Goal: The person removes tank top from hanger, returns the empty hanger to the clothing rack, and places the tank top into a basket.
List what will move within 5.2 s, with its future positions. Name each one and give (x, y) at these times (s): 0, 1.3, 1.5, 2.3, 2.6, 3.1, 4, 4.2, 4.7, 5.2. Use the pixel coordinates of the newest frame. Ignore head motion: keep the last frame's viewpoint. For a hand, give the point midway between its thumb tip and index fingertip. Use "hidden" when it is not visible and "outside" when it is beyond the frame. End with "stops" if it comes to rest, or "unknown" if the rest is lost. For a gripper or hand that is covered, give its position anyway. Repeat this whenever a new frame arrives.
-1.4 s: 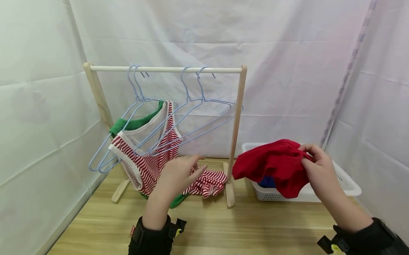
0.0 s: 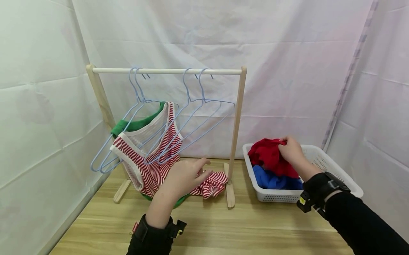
red garment: (270, 156) (280, 157) (281, 160) stops
red and white striped tank top: (157, 159) (157, 159) (157, 159) (157, 159) (164, 163) (163, 162) (165, 153) (164, 150) (167, 154) (171, 161)
light blue wire hanger: (143, 123) (143, 123) (143, 123) (143, 123) (144, 123) (143, 124) (147, 113) (144, 107) (148, 117) (157, 128)
left hand: (210, 169) (213, 169) (211, 168) (134, 141) (123, 139) (112, 145) (113, 135) (109, 135) (110, 146) (120, 152)
right hand: (282, 145) (254, 149) (247, 150) (233, 156) (230, 161) (229, 166) (227, 166) (229, 167) (238, 173) (242, 177)

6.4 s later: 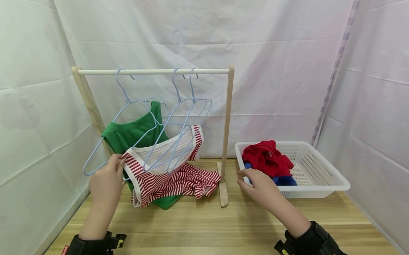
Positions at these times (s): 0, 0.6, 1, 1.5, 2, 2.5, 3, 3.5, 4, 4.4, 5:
red and white striped tank top: (166, 171) (167, 176) (170, 177) (173, 182) (180, 186) (187, 189) (195, 191) (199, 189) (201, 178) (197, 173) (197, 170)
light blue wire hanger: (160, 146) (164, 153) (170, 158) (175, 165) (182, 171) (191, 177) (201, 180) (208, 173) (211, 160) (218, 152) (227, 150)
left hand: (120, 160) (120, 164) (124, 167) (129, 173) (139, 175) (149, 177) (158, 177) (163, 175) (161, 162) (164, 155) (174, 148)
right hand: (238, 179) (237, 179) (235, 175) (234, 166) (236, 165) (239, 175) (243, 180) (253, 169) (256, 157) (250, 146) (243, 139)

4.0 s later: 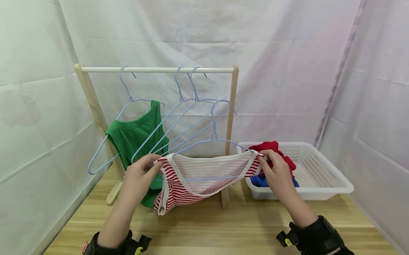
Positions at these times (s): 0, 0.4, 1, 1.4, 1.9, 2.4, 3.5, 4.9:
red and white striped tank top: (203, 178) (199, 174) (199, 171) (202, 173) (204, 175) (207, 173) stops
light blue wire hanger: (213, 160) (220, 153) (230, 151) (234, 157) (237, 162) (242, 161) (248, 157) (243, 163)
left hand: (163, 162) (166, 155) (176, 148) (178, 153) (177, 154) (172, 151) (165, 151) (185, 159)
right hand: (259, 157) (253, 146) (247, 140) (249, 146) (254, 152) (261, 152) (265, 150) (259, 153)

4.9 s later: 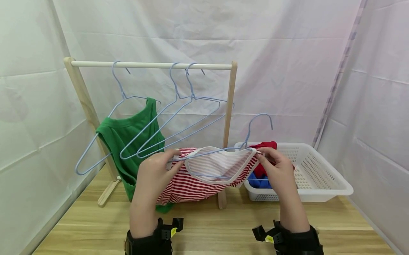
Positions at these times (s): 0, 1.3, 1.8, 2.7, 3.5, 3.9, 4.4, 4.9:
red and white striped tank top: (204, 174) (203, 182) (203, 182) (202, 183) (202, 182) (202, 183) (200, 186) (199, 189)
light blue wire hanger: (240, 164) (226, 168) (222, 166) (204, 158) (181, 149) (177, 148) (175, 141) (172, 133)
left hand: (181, 159) (181, 160) (167, 154) (143, 152) (122, 153) (117, 154) stops
right hand: (257, 153) (244, 157) (240, 156) (242, 156) (242, 155) (243, 155) (233, 162) (231, 176)

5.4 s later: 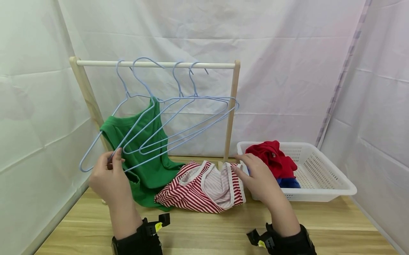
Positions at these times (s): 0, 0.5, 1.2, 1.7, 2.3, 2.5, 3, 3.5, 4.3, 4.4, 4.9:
light blue wire hanger: (166, 123) (145, 121) (128, 124) (119, 125) (106, 122) (109, 123) (113, 117) (130, 112) (153, 112) (156, 114) (169, 120)
left hand: (115, 152) (103, 157) (94, 162) (91, 166) (77, 169) (74, 168) (75, 162) (88, 153) (113, 147) (114, 147) (124, 145)

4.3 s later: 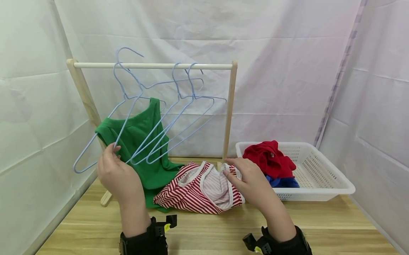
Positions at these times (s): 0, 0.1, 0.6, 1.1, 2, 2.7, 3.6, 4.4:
light blue wire hanger: (151, 113) (154, 115) (167, 121) (171, 123) (171, 123) (170, 123) (164, 125) (164, 125)
left hand: (110, 148) (112, 148) (121, 147) (124, 146) (119, 144) (159, 149) (191, 156) (196, 161)

